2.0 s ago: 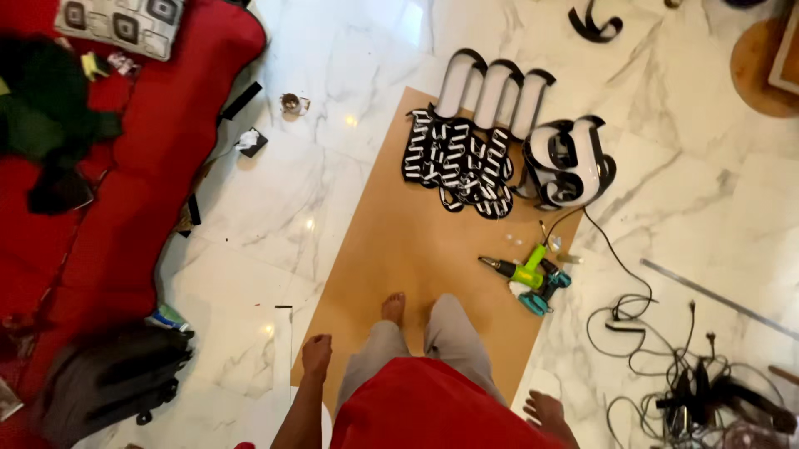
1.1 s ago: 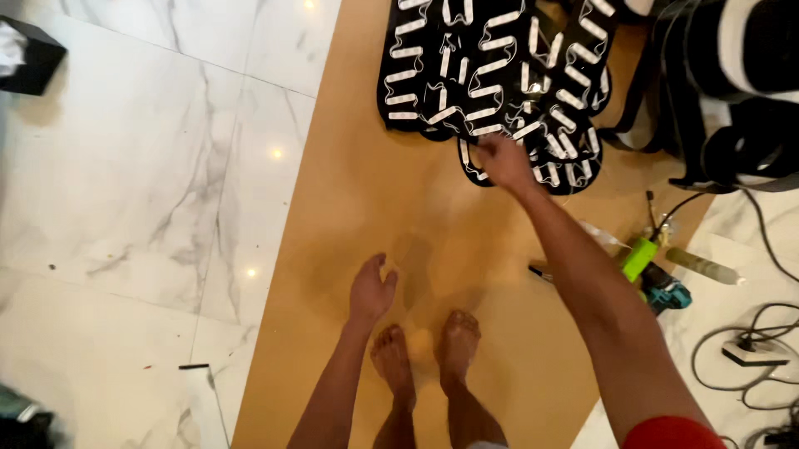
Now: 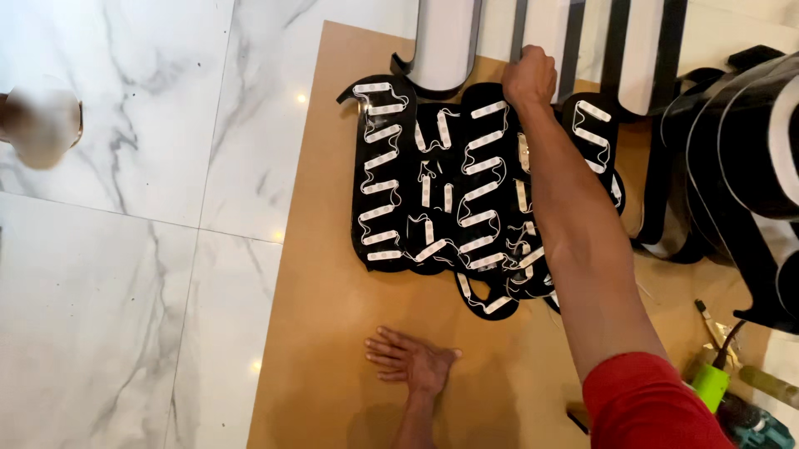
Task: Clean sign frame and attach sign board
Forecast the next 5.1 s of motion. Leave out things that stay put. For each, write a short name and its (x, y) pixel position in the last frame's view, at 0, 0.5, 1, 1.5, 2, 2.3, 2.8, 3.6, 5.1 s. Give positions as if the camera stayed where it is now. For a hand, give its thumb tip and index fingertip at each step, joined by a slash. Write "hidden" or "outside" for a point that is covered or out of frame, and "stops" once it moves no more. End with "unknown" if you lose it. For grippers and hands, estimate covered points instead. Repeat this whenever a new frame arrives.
black and white letter m sign frame: (546, 19) (537, 41) (376, 141) (374, 264) (329, 366) (352, 436) outside outside outside
left hand: (462, 352)/(378, 335) (451, 354)/(373, 340) (437, 371)/(360, 385) outside outside outside outside outside outside
right hand: (522, 72)/(516, 75) (518, 67)/(518, 78) (376, 192)/(374, 190) (401, 315)/(398, 307) (395, 419)/(384, 416) outside outside outside outside

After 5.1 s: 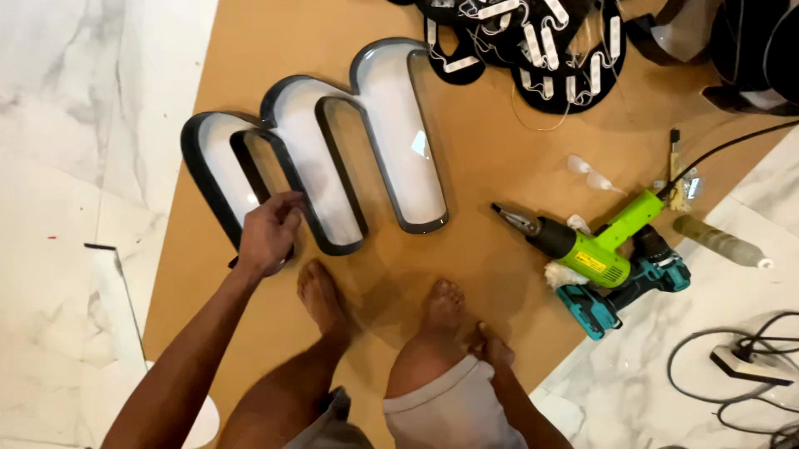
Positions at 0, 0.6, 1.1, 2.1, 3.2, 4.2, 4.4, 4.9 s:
crumpled white cloth: (562, 271) (562, 271) (569, 271) (400, 250) (264, 232) (262, 244) (263, 245) (250, 257)
translucent squeeze bottle of green liquid: (719, 241) (719, 241) (719, 241) (719, 241) (301, 224) (291, 223) (296, 225) (283, 239)
small white bottle cap: (765, 263) hidden hidden hidden (275, 247) (234, 258) (233, 266) (455, 160)
left hand: (295, 210)/(301, 197) (253, 111)/(263, 96) unknown
right hand: (480, 326)/(485, 337) (534, 278)/(548, 280) (564, 270)/(574, 278) (420, 278)/(416, 249) (293, 235)/(304, 213) (260, 251)/(245, 236) (271, 253)/(244, 241) (453, 156)/(461, 139)

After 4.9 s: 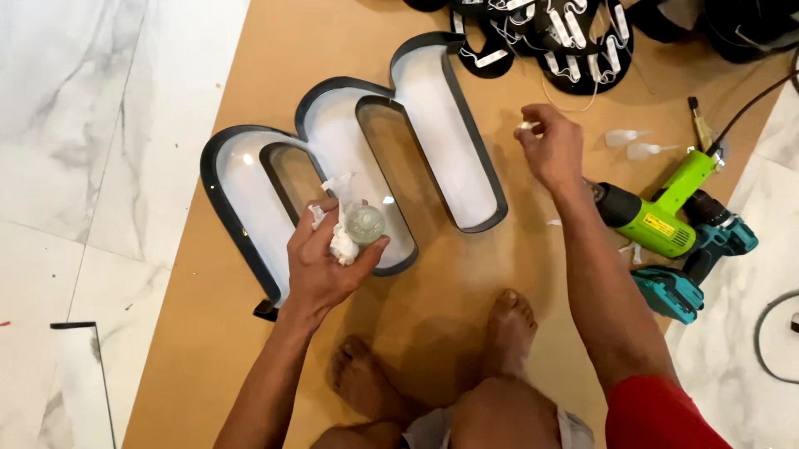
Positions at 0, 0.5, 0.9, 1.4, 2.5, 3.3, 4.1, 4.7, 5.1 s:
black and white letter m sign frame: (350, 168) (350, 168) (350, 168) (350, 168) (350, 168) (350, 168) (359, 175) (359, 183) (357, 191)
crumpled white cloth: (341, 237) (358, 227) (387, 219) (351, 220) (374, 239) (530, 179) (523, 213) stops
translucent squeeze bottle of green liquid: (363, 224) (384, 220) (412, 215) (466, 165) (514, 103) (517, 101) (481, 83) (286, 111) (293, 195)
small white bottle cap: (527, 127) (523, 143) stops
left hand: (378, 236)/(357, 211) (402, 234)/(380, 203) (427, 227)/(404, 197) (359, 227)/(377, 229) (391, 231)/(382, 223) (402, 222)/(386, 187) (264, 252)/(230, 250) (258, 268)/(250, 248) (257, 285)/(240, 265)
right hand: (515, 133)/(523, 112) (521, 148)/(521, 123) (415, 244)/(408, 172) (444, 191)/(457, 135) (503, 121)/(541, 80) (529, 197)/(528, 167) (456, 108)/(490, 73) (299, 146)/(283, 95) (312, 194)/(284, 180)

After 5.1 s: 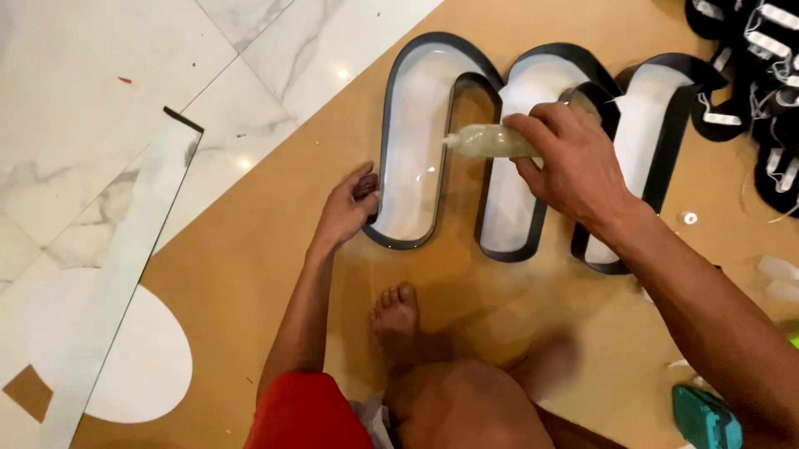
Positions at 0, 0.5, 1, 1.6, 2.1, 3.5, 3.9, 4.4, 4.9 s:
translucent squeeze bottle of green liquid: (499, 141) (454, 161) (435, 170) (534, 25) (609, 226) (717, 256) (732, 244) (753, 212) outside
left hand: (377, 196)/(367, 168) (349, 200)/(346, 186) (347, 197)/(352, 187) (342, 197)/(351, 189) (344, 193)/(353, 188) (350, 163)/(353, 160) (357, 154)/(358, 148) (356, 163)/(358, 158) (376, 173)/(375, 161)
right hand: (515, 151)/(508, 123) (451, 150)/(459, 159) (418, 168)/(436, 183) (553, 45)/outside (642, 214)/(628, 205) (735, 278)/(746, 247) (787, 256)/(762, 237) outside/(789, 206) outside

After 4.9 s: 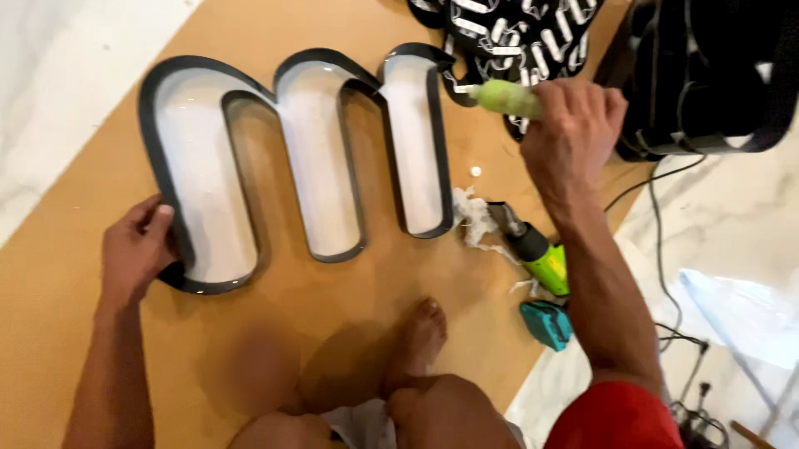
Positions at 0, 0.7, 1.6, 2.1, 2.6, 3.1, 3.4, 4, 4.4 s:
crumpled white cloth: (473, 217) (473, 217) (473, 217) (475, 207) (461, 131) (418, 128) (421, 189) (405, 101) (426, 179)
translucent squeeze bottle of green liquid: (512, 99) (508, 169) (527, 142) stops
left hand: (167, 209)/(165, 197) (168, 194)/(161, 178) (177, 198)/(165, 185) (177, 196)/(165, 185) (196, 200)/(165, 184) (378, 261)/(392, 233) (365, 249)/(383, 221) (358, 250)/(381, 224) (357, 247)/(372, 215)
right hand: (549, 99)/(539, 91) (495, 191)/(518, 164) (508, 146)/(538, 136) (466, 220)/(463, 208) (465, 144)/(466, 133) (415, 157)/(400, 145) (424, 217)/(412, 208) (406, 134)/(390, 124) (424, 199)/(425, 205)

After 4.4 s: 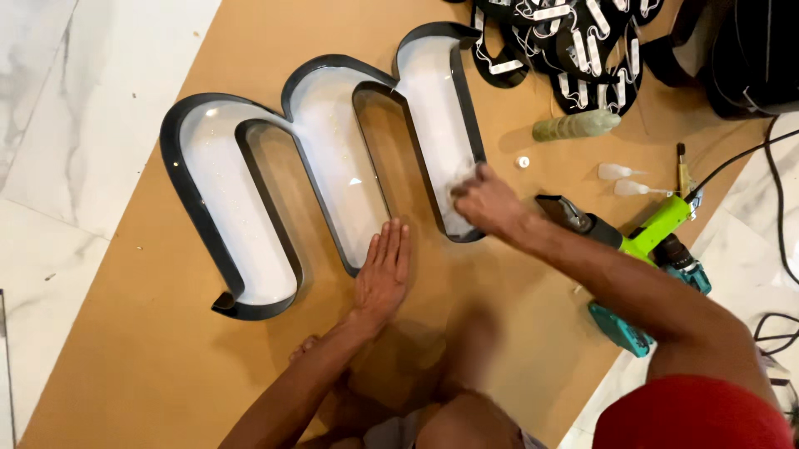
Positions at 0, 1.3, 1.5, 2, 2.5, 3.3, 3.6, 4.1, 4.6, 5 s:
crumpled white cloth: (463, 181) (416, 70) (437, 140) (448, 173) (416, 99) (337, 153) (308, 94) (356, 240) (325, 189) (364, 263)
left hand: (394, 262)/(406, 228) (387, 259)/(403, 226) (394, 261)/(405, 226) (397, 266)/(406, 232) (396, 270)/(406, 238) (401, 272)/(409, 247) (397, 271)/(406, 246) (395, 294)/(417, 280) (374, 309)/(364, 271) (375, 313)/(359, 269)
right hand: (463, 203)/(465, 209) (436, 80)/(435, 71) (432, 144)/(436, 143) (437, 172)/(443, 169) (415, 92)/(407, 96) (340, 180)/(338, 153) (318, 127)/(309, 99) (375, 246)/(379, 252) (334, 191)/(330, 183) (355, 247)/(352, 245)

